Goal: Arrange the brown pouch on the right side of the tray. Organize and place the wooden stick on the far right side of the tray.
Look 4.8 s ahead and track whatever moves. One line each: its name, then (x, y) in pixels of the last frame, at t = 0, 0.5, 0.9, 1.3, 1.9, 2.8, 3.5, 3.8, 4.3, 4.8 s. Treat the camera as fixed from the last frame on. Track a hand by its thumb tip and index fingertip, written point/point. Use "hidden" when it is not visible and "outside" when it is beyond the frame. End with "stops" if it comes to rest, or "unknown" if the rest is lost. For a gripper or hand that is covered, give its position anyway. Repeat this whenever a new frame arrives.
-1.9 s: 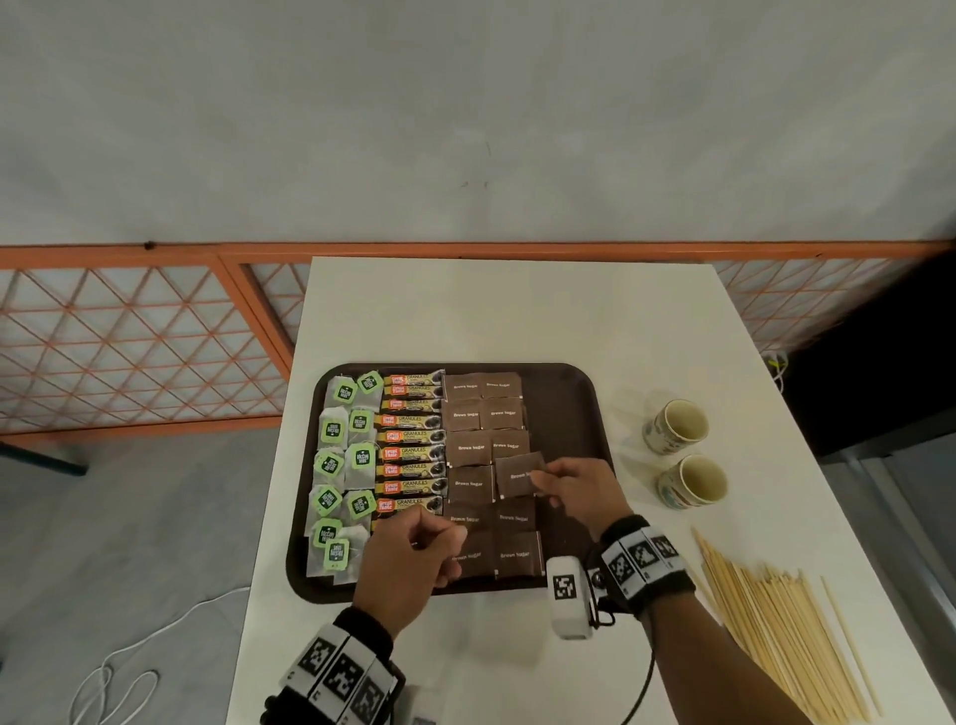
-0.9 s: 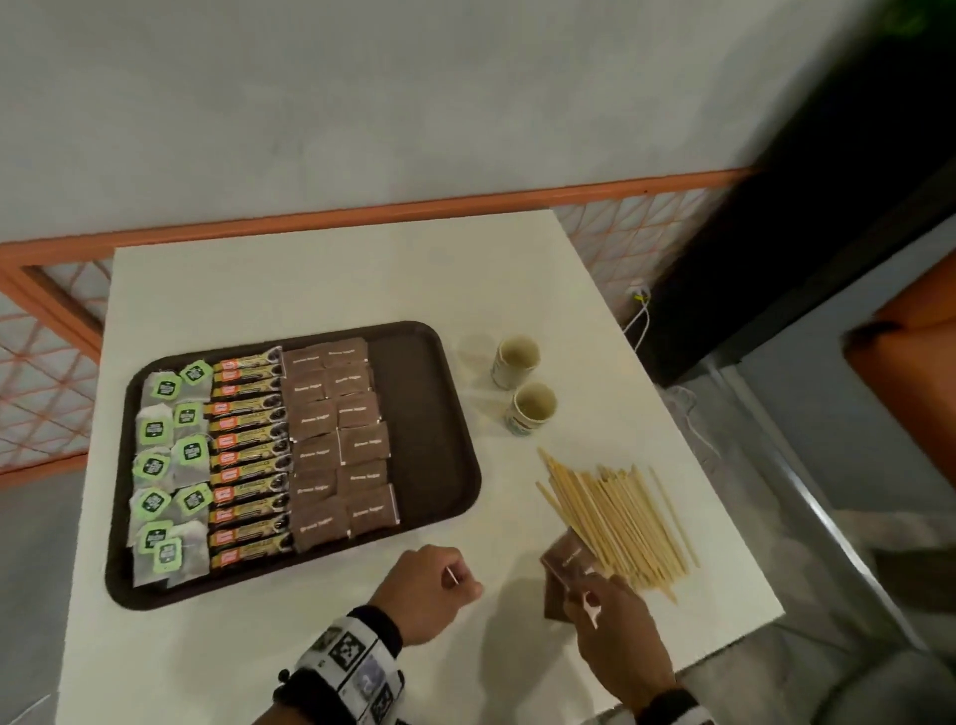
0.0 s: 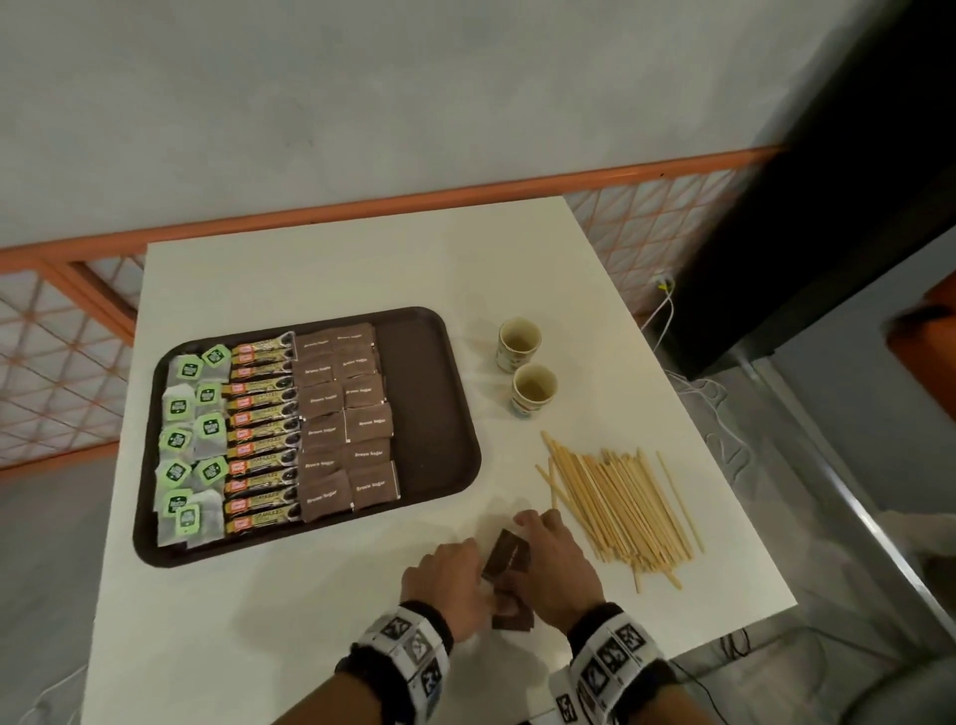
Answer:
brown sugar pouch: (506, 555) (547, 527) (475, 502) (330, 480) (312, 466) (321, 466) stops
brown sugar pouch: (512, 613) (506, 600) (397, 496) (208, 483) (151, 481) (348, 456) (366, 458) stops
bunch of wooden sticks: (620, 505) (620, 505) (620, 505) (620, 505) (620, 505) (620, 505) (620, 505) (620, 505) (605, 504) (598, 490)
left hand: (504, 591)/(480, 572) (509, 610)/(510, 562) (452, 511)/(465, 516) (280, 492)/(295, 493) (218, 496)/(233, 483) (294, 495)/(287, 512) (423, 530)/(413, 550) (515, 541)/(503, 558) (570, 495)/(560, 505) (585, 477)/(574, 498)
right hand: (500, 572)/(512, 524) (537, 539)/(550, 538) (492, 498)/(483, 503) (343, 475)/(352, 480) (321, 445)/(335, 457) (370, 452)/(374, 458) (444, 514)/(458, 523) (558, 524)/(557, 522) (649, 491)/(683, 493) (582, 528)/(630, 504)

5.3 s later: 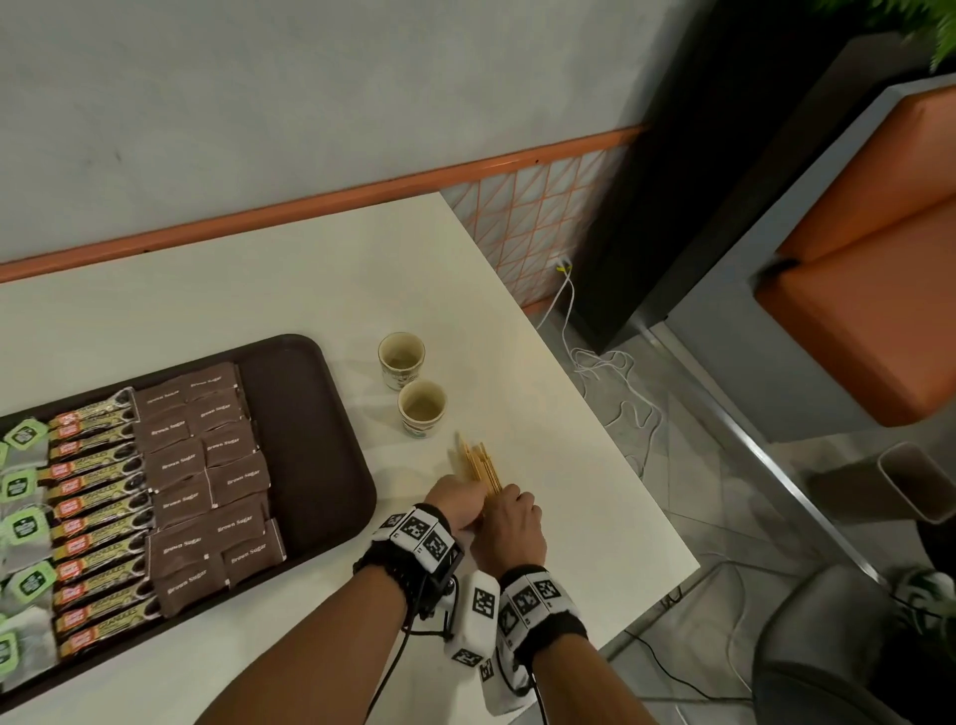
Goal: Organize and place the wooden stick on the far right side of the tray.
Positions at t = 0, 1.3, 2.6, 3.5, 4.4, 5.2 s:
bunch of wooden sticks: (487, 481) (528, 486) (489, 498) hidden (407, 506) (331, 517)
left hand: (479, 491)/(483, 506) (430, 531)/(431, 543) (425, 448)/(429, 465) (498, 537)/(480, 508) (320, 466)/(411, 473) outside/(156, 459)
right hand: (478, 522)/(497, 505) (509, 505)/(509, 519) (454, 493)/(453, 521) (426, 528)/(414, 526) (264, 566)/(301, 559) (296, 561)/(300, 561)

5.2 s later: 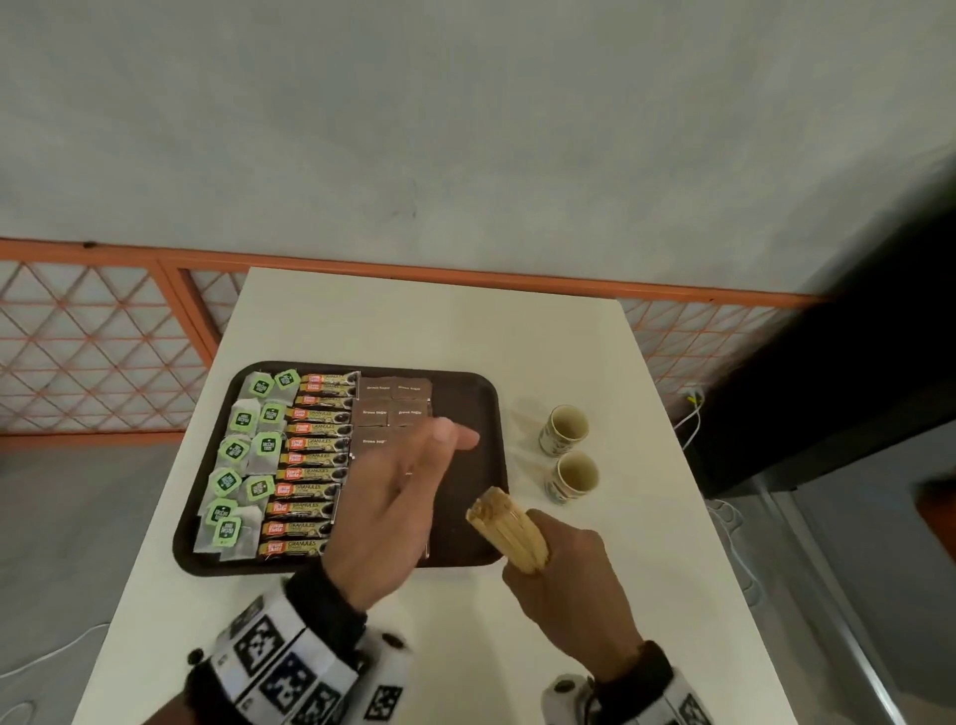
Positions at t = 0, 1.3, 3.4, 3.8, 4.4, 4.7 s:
bunch of wooden sticks: (514, 535) (420, 563) (470, 431) (466, 430) hidden hidden
left hand: (437, 432)/(480, 437) (436, 481)/(420, 488) unknown
right hand: (495, 556)/(504, 557) (401, 584)/(414, 556) (446, 416)/(486, 401) (455, 413)/(469, 401) unknown

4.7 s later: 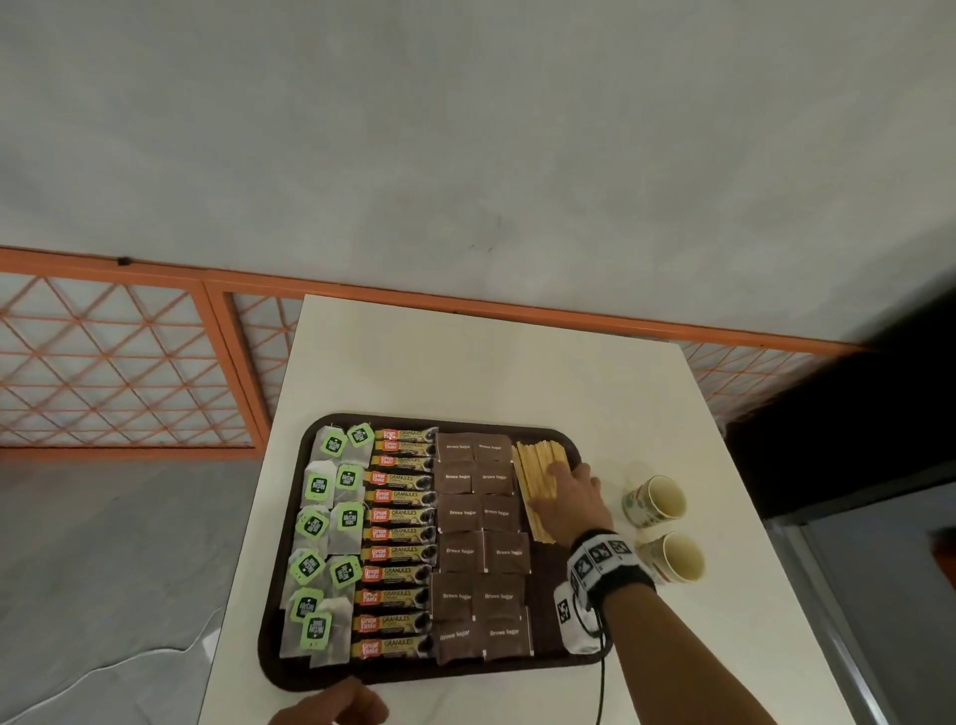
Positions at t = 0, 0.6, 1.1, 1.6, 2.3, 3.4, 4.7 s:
dark brown tray: (436, 541) (436, 541) (436, 541) (446, 535) (426, 419) stops
paper cup: (654, 501) (654, 501) (654, 501) (654, 501) (654, 501) (654, 501) (639, 415)
paper cup: (672, 559) (672, 559) (672, 559) (672, 559) (672, 559) (672, 559) (621, 445)

